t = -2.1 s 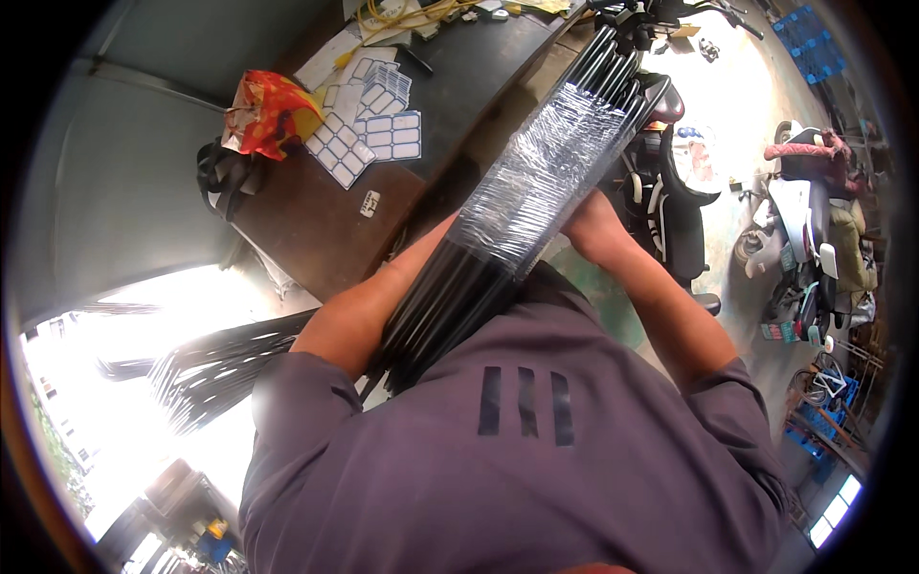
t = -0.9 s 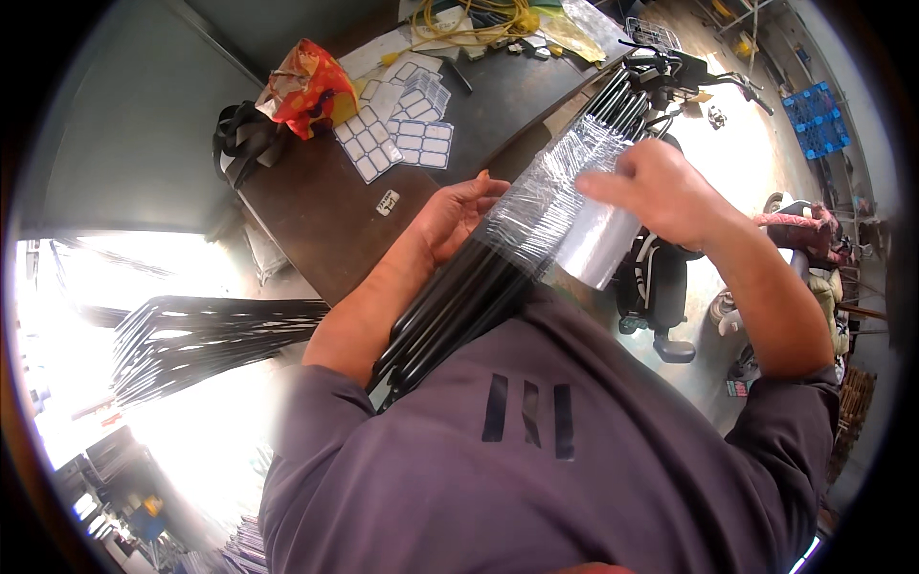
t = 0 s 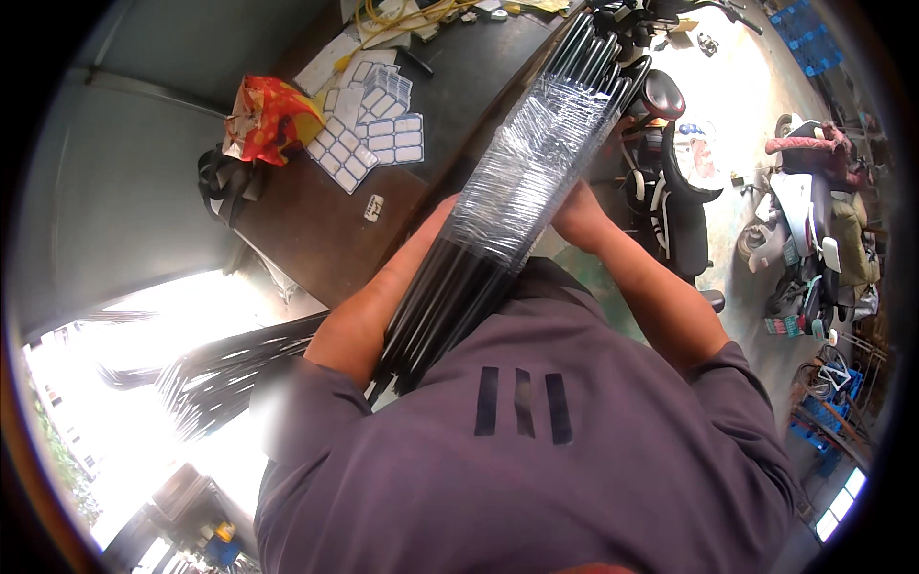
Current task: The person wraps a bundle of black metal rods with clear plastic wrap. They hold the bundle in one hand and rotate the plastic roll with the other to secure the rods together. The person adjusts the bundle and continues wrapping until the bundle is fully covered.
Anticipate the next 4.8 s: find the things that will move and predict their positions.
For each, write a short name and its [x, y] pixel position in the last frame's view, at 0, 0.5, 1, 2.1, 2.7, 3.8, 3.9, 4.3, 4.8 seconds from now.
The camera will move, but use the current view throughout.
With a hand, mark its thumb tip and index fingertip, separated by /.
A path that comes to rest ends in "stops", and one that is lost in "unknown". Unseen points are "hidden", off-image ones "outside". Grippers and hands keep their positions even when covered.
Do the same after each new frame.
bundle of bent black metal rods: [523, 175] [489, 211] [513, 161] [511, 159] [412, 126] [424, 120] [420, 119] [404, 137] [381, 188]
roll of clear plastic wrap: [510, 195] [423, 154] [599, 198] [390, 190] [213, 228] [274, 292] [273, 282] [272, 317] [325, 430]
left hand: [485, 184]/[505, 192] [386, 146]/[417, 133] [433, 140]/[460, 145] [373, 182]/[384, 185] [193, 242]/[208, 235] [264, 306]/[285, 285] [264, 303]/[282, 282] [260, 339]/[262, 326] [315, 446]/[320, 431]
right hand: [528, 206]/[528, 191] [442, 143]/[469, 118] [580, 179]/[596, 148] [552, 208]/[513, 165] [433, 172]/[398, 97] outside outside outside/[575, 2] [358, 419]/[329, 396]

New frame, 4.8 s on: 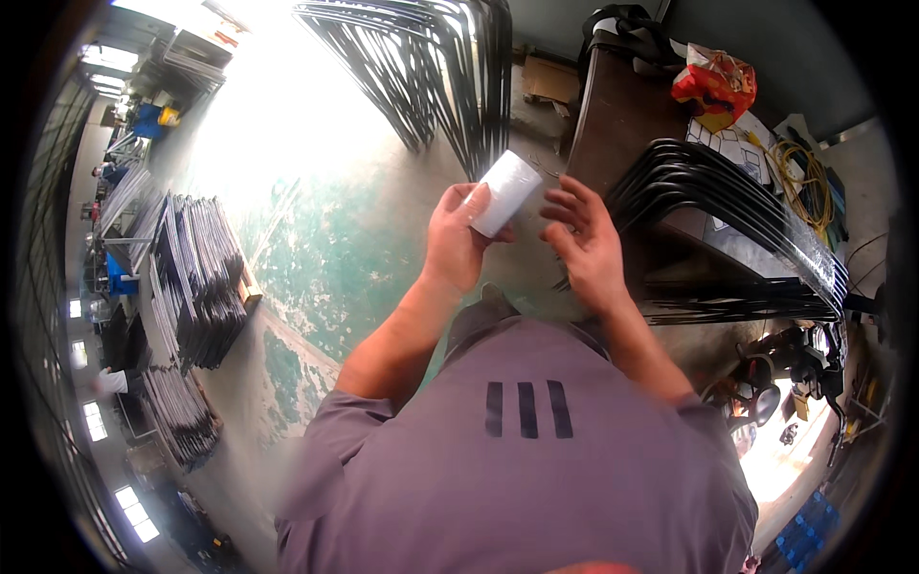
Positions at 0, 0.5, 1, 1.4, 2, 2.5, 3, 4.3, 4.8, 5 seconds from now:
roll of clear plastic wrap: [503, 194] [380, 166] [320, 93] [297, 67] [354, 66] [357, 35] [360, 8] [401, 10] [543, 8] [564, 26]
bundle of bent black metal rods: [416, 29] [416, 29] [416, 29] [416, 29] [416, 29] [404, 25] [339, 44] [344, 121] [446, 116] [479, 116]
left hand: [478, 183]/[487, 186] [363, 169]/[374, 143] [302, 98]/[320, 77] [292, 69]/[314, 57] [357, 51]/[368, 46] [365, 11]/[378, 8] outside outside outside/[572, 2] [573, 9]/[605, 26]
right hand: [553, 236]/[566, 195] [401, 159]/[399, 149] [336, 62]/[346, 61] [311, 28]/[318, 31] [390, 87]/[391, 86] [509, 36]/[502, 24] [444, 23]/[419, 15] [497, 225]/[454, 220] [544, 292]/[525, 282] [553, 274]/[548, 261]

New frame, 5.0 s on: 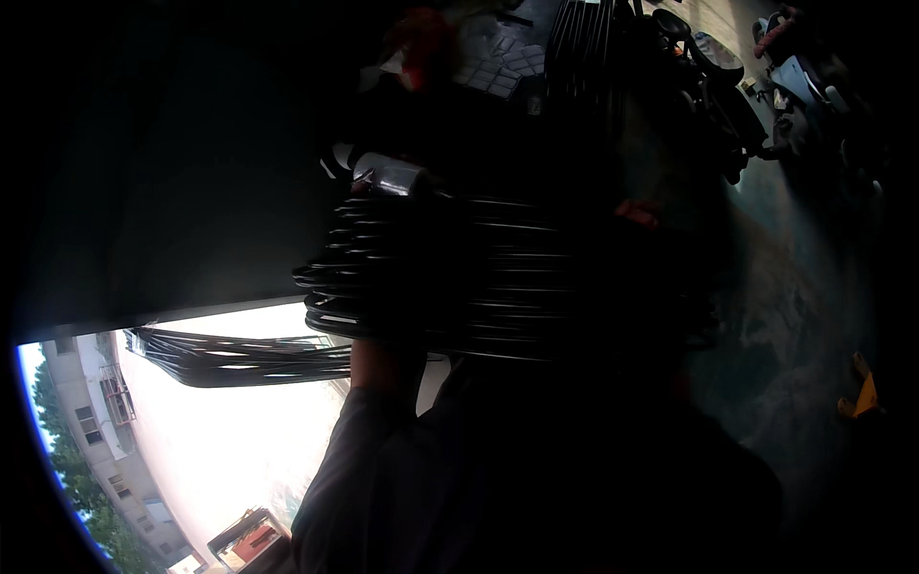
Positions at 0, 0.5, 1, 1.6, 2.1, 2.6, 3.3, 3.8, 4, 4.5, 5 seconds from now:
roll of clear plastic wrap: [388, 175] [403, 157] [420, 182] [461, 191] [431, 217] [387, 257] [451, 186] [441, 186] [452, 190] [492, 178] [480, 205]
bundle of bent black metal rods: [510, 276] [484, 251] [454, 266] [456, 278] [441, 277] [424, 311] [445, 287] [445, 287] [445, 287] [445, 287] [466, 283]
left hand: [370, 160]/[389, 131] [380, 162]/[396, 129] [402, 179]/[421, 163] [453, 188]/[472, 178] [414, 300]/[416, 279] [392, 294]/[378, 204] [273, 296]/[266, 287] [400, 224]/[385, 218] [436, 215]/[426, 207] [431, 250]/[433, 234] [449, 286]/[449, 258]
right hand: [662, 212]/[658, 215] [639, 283]/[633, 278] [474, 204]/[495, 225] [467, 210]/[474, 181] [472, 209]/[479, 205] [451, 209]/[440, 201] [478, 160]/[465, 175] [471, 192]/[449, 185] [464, 211]/[453, 184] [469, 196]/[477, 164] [477, 221]/[487, 199]

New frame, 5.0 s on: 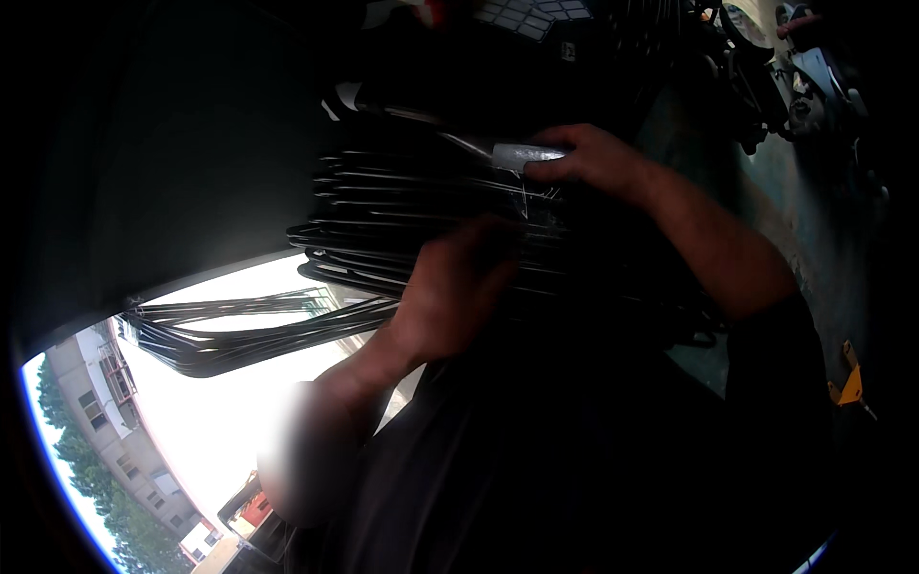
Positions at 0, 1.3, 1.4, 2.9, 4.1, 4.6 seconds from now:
roll of clear plastic wrap: [528, 156] hidden hidden [543, 330] [600, 234] [596, 204]
bundle of bent black metal rods: [520, 247] [542, 279] [544, 274] [557, 270] [518, 278] [517, 272]
left hand: [503, 250]/[502, 217] [521, 276]/[542, 225] [523, 271]/[545, 221] [535, 241]/[544, 219] [528, 257]/[569, 224] [557, 225]/[584, 198]
right hand: [529, 175]/[533, 150] [630, 382]/[626, 386] [609, 366]/[610, 363] [539, 358]/[559, 337] [624, 263]/[637, 245] [609, 240]/[629, 219]

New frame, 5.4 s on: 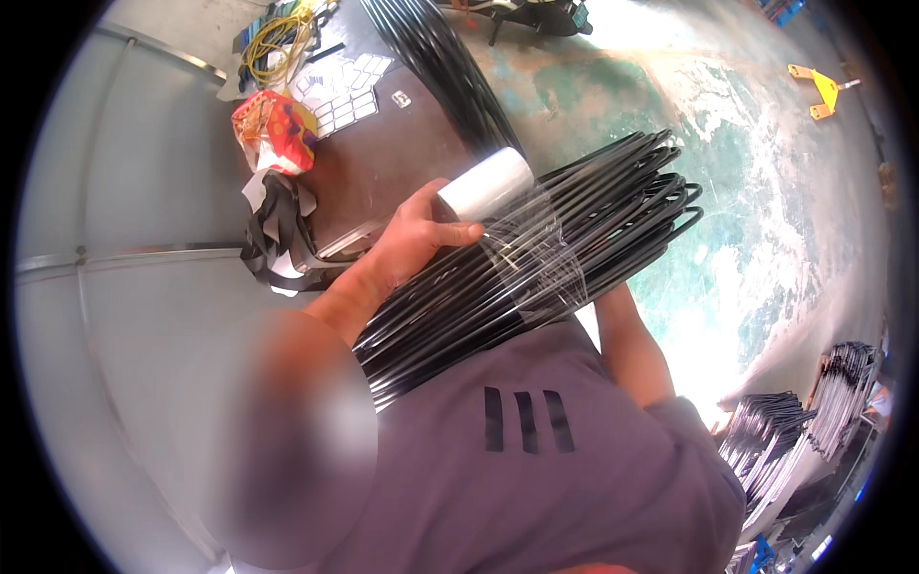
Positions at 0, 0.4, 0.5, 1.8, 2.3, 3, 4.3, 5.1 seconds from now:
roll of clear plastic wrap: [485, 187] [482, 196] [482, 195] hidden [566, 305] [607, 320] [511, 167] [476, 176]
left hand: [479, 227]/[470, 192] [478, 245]/[465, 196] [475, 244]/[464, 195] [443, 218]/[448, 209] [437, 214]/[441, 207] [439, 211]/[440, 206] [492, 233]/[467, 185] [479, 203]/[449, 181]
right hand: [590, 216]/[563, 201] [518, 176]/[488, 154] [521, 176]/[488, 155] [570, 281]/[569, 255] [582, 294]/[570, 276] [645, 295]/[636, 289] [547, 162]/[541, 130] [626, 274]/[623, 279]

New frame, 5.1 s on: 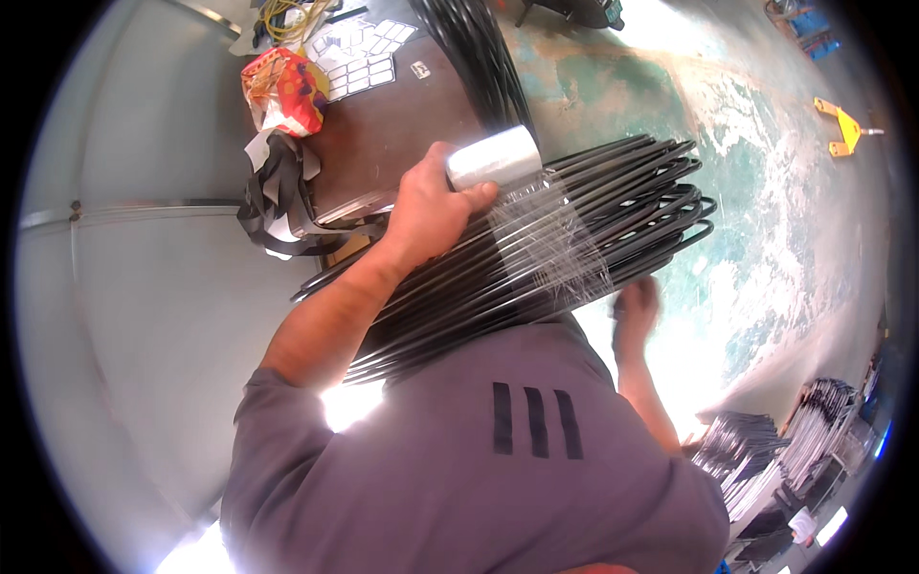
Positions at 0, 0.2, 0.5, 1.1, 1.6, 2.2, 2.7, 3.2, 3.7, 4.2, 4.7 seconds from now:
roll of clear plastic wrap: [492, 159] [493, 162] [487, 166] [582, 306] [613, 355] [521, 142] [522, 147] [508, 161] [508, 167] [510, 175] hidden
left hand: [493, 187]/[463, 161] [493, 186]/[464, 160] [482, 189]/[456, 166] [492, 181]/[477, 178] [500, 179]/[483, 174] [495, 173]/[504, 153] [498, 163]/[491, 155] [483, 179]/[477, 168] [496, 192]/[477, 174] [497, 212]/[469, 154] [497, 205]/[486, 183]
right hand: [629, 277]/[625, 282] [546, 214]/[543, 201] [561, 224]/[548, 202] [577, 319]/[575, 293] [614, 366]/[629, 318] [552, 166]/[551, 125] [639, 282]/[632, 286] [565, 148]/[544, 150] [524, 150]/[496, 139] [531, 168]/[518, 152] [586, 264]/[588, 241]

